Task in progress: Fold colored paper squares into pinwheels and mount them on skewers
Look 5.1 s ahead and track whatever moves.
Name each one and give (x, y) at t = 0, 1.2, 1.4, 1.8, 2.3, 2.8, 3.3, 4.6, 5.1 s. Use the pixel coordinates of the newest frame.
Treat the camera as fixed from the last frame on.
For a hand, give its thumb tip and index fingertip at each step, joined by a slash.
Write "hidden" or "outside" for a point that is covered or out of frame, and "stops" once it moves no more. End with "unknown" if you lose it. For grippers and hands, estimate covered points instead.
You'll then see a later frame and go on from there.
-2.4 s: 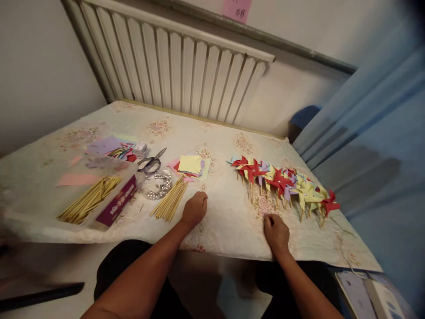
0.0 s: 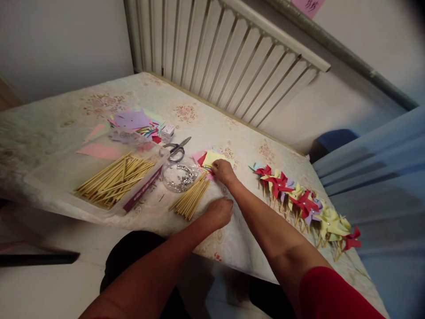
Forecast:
yellow paper square: (213, 159) (240, 162) (241, 176) (244, 189) (245, 196) (243, 200) (239, 206) stops
left hand: (231, 208)/(231, 209) (228, 184)/(231, 187) (226, 179)/(230, 183) (237, 191)/(234, 190) (241, 197)/(237, 196) (238, 197)/(238, 197) (236, 193)/(231, 195) (238, 199)/(234, 198) (238, 198)/(234, 197)
right hand: (213, 167)/(213, 169) (250, 166)/(248, 170) (252, 182)/(252, 186) (255, 194)/(257, 199) (251, 194)/(251, 190) (247, 196)/(247, 193) (245, 200)/(243, 198) (251, 202)/(254, 207) (259, 201)/(256, 207)

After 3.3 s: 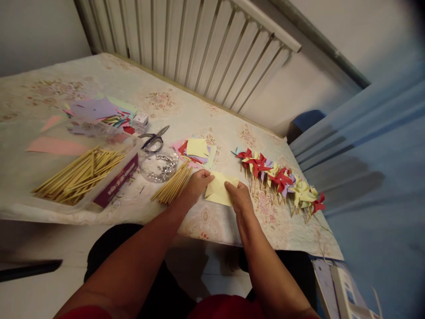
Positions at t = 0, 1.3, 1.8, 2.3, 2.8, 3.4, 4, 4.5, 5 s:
yellow paper square: (220, 189) (220, 192) (220, 191) (219, 191) (219, 191) (219, 188) (224, 186) (230, 186) (239, 185)
left hand: (215, 177)/(211, 179) (218, 182)/(215, 182) (218, 181)/(215, 181) (219, 181)/(215, 181) (220, 182)/(215, 182) (217, 179)/(214, 180) (222, 185)/(217, 184) (220, 182)/(219, 177) (221, 189)/(229, 186)
right hand: (225, 182)/(224, 181) (231, 183)/(234, 187) (237, 181)/(235, 188) (232, 184)/(233, 185) (233, 184)/(234, 186) (228, 186)/(226, 187) (227, 188)/(227, 185) (230, 186)/(232, 182) (238, 185)/(240, 179)

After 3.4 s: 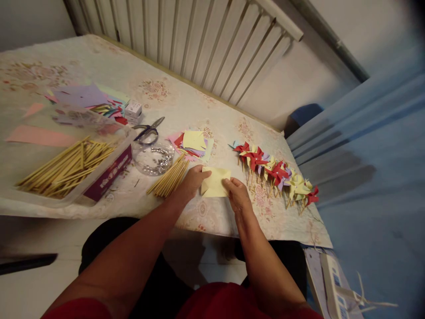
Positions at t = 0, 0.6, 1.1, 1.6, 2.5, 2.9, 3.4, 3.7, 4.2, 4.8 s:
yellow paper square: (216, 182) (221, 179) (227, 180) (236, 178) (227, 179) (226, 179) stops
left hand: (214, 172)/(211, 173) (219, 178)/(214, 177) (217, 175)/(216, 170) (218, 182)/(226, 179) (221, 181)/(218, 182) stops
right hand: (225, 179)/(223, 180) (224, 182)/(224, 178) (227, 179)/(229, 175) (235, 178)/(237, 172) (226, 181)/(227, 177) (224, 183)/(224, 178) (223, 183)/(223, 179) stops

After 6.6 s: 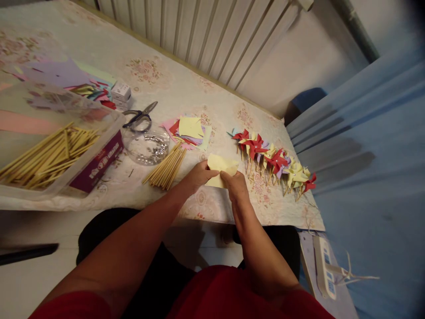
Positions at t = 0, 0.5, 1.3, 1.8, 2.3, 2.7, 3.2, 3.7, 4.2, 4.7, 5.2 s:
yellow paper square: (221, 169) (219, 170) (216, 167) (214, 163) (214, 162) (214, 163) (214, 161) (215, 162) stops
left hand: (221, 174)/(223, 167) (219, 174)/(223, 167) (216, 167)/(218, 161) (215, 163)/(216, 156) (215, 162)/(216, 154) (214, 162)/(215, 155) (214, 163)/(216, 156) (216, 165)/(218, 158) (219, 168)/(221, 163) stops
right hand: (221, 172)/(220, 169) (221, 172)/(220, 170) (231, 169)/(229, 170) (233, 178)/(232, 176) (230, 181)/(229, 179) (231, 180)/(230, 178) (229, 180)/(232, 172) (222, 177)/(221, 170) (221, 171)/(218, 174) (221, 170)/(220, 176) (222, 171)/(221, 176)

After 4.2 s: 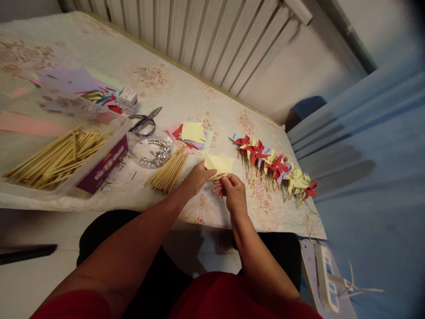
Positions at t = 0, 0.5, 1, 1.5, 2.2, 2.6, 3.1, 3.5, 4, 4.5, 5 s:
yellow paper square: (218, 167) (219, 167) (219, 168) (219, 168) (220, 168) (220, 168) (221, 170) (222, 182) (220, 186) (220, 186) (225, 190)
left hand: (220, 172)/(222, 168) (220, 173)/(222, 170) (219, 174)/(222, 169) (221, 174)/(222, 169) (221, 174)/(223, 172) (223, 176)/(223, 172) (222, 175)/(223, 170) (218, 185)/(222, 183) (216, 188)/(220, 188) (216, 189)/(219, 189) (224, 187)/(225, 191)
right hand: (222, 176)/(219, 178) (222, 175)/(221, 180) (223, 175)/(222, 181) (221, 176)/(222, 181) (221, 175)/(222, 181) (221, 175)/(222, 181) (234, 173)/(236, 173) (231, 177)/(231, 176) (222, 186)/(223, 184) (221, 186)/(220, 182) (227, 191)/(224, 185)

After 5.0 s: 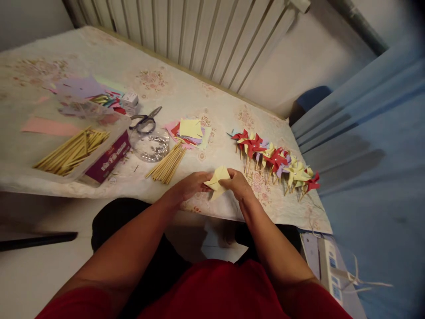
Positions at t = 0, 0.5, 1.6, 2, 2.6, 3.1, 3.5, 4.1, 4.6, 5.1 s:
yellow paper square: (218, 181) (232, 195) (241, 210) (239, 208) (240, 209) (239, 211) (238, 209) (236, 209) stops
left hand: (215, 177)/(218, 181) (241, 201)/(234, 194) (248, 212)/(241, 203) (247, 213)/(241, 203) (246, 212)/(240, 207) (246, 214)/(242, 211) (244, 213)/(242, 209) (244, 213)/(241, 209) (239, 212)/(238, 207) (239, 212)/(236, 208)
right hand: (220, 182)/(218, 177) (234, 194)/(231, 187) (251, 211)/(246, 198) (251, 215)/(249, 199) (250, 222)/(242, 221) (246, 219)/(245, 223) (243, 216)/(242, 219) stops

